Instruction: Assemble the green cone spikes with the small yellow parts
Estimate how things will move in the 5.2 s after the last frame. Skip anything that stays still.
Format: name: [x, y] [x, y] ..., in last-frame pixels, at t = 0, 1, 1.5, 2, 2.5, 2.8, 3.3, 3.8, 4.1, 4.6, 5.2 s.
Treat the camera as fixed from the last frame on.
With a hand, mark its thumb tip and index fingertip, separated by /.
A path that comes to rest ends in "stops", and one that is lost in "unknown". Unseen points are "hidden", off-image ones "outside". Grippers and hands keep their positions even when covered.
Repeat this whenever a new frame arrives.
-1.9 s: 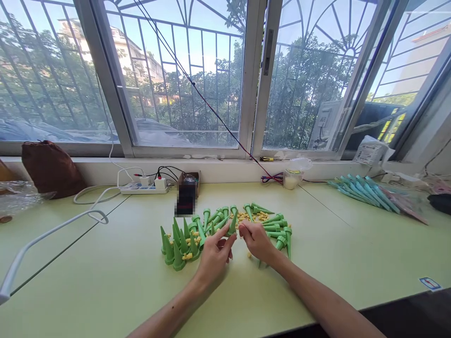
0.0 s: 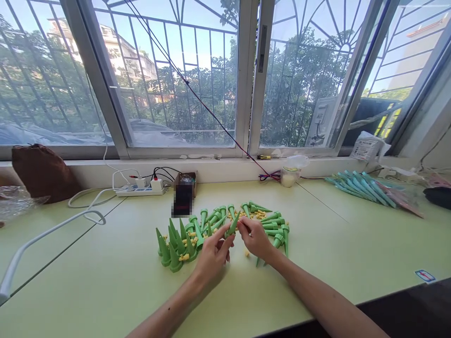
green cone spike: [233, 228] [231, 226] [231, 231] [236, 235] [237, 240] [237, 242] [237, 244] [235, 242] [235, 241] [232, 236] [233, 230]
small yellow valve part: [240, 222] hidden hidden hidden hidden hidden hidden hidden hidden [235, 232] [240, 230]
left hand: [234, 236]/[235, 225] [229, 225]/[230, 231] [228, 226]/[235, 240] [233, 230]/[233, 242] [236, 233]/[234, 239] [238, 235]/[236, 232] [240, 240]/[238, 232] [239, 243]/[238, 231] [237, 243]/[237, 231] [239, 239]/[234, 233] [231, 229]/[239, 245]

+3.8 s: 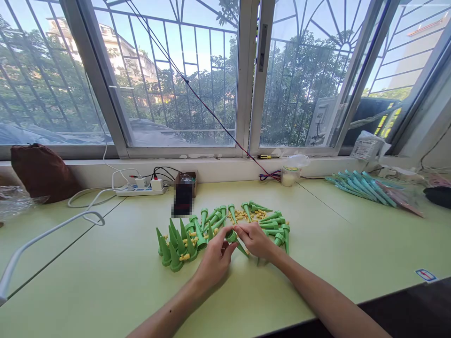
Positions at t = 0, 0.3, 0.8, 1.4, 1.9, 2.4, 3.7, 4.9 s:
green cone spike: [235, 241] [235, 241] [232, 236] [233, 229] [232, 235] stops
left hand: [239, 243]/[238, 230] [238, 243]/[238, 230] [239, 238]/[235, 232] [231, 229]/[240, 245] [235, 232]/[236, 244] [238, 237]/[231, 246] [237, 234]/[233, 245] [236, 234]/[231, 244]

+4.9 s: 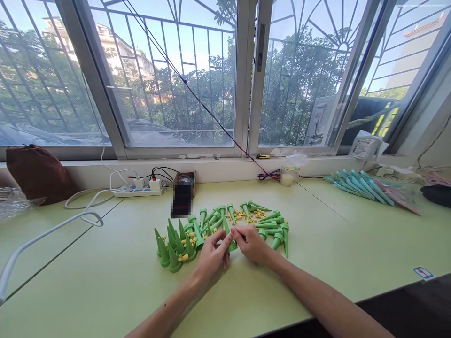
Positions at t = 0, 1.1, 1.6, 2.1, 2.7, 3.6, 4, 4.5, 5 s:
right hand: [232, 230]/[241, 242] [231, 231]/[239, 242] [232, 230]/[239, 242] [232, 227]/[239, 240] [230, 234]/[241, 242] [230, 236]/[241, 244] stops

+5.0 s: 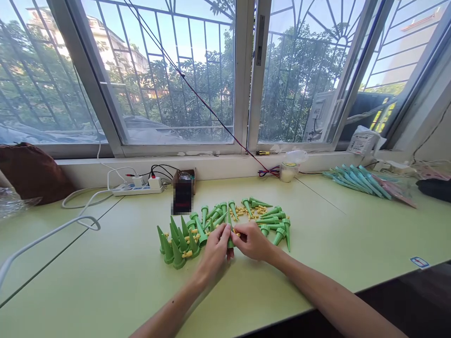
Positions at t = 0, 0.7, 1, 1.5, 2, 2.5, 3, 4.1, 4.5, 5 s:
right hand: [233, 235]/[244, 242] [232, 237]/[242, 244] [233, 237]/[242, 244] [232, 238]/[242, 244] [232, 238]/[242, 245] [232, 240]/[241, 246] [231, 240]/[240, 245] [230, 237]/[239, 244] [229, 237]/[238, 245] [230, 239]/[234, 248]

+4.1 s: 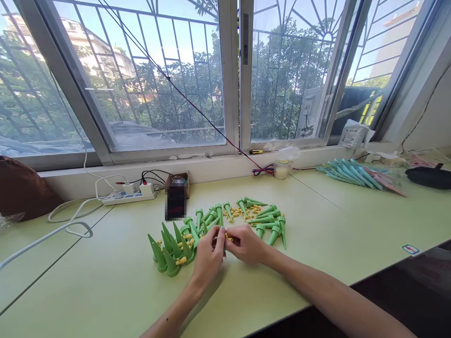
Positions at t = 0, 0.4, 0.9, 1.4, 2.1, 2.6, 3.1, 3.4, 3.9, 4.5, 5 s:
left hand: [226, 229]/[224, 241] [226, 229]/[225, 240] [227, 230]/[225, 241] [229, 230]/[224, 244] [228, 230]/[223, 243] [230, 230]/[226, 240] [228, 227]/[226, 233] stops

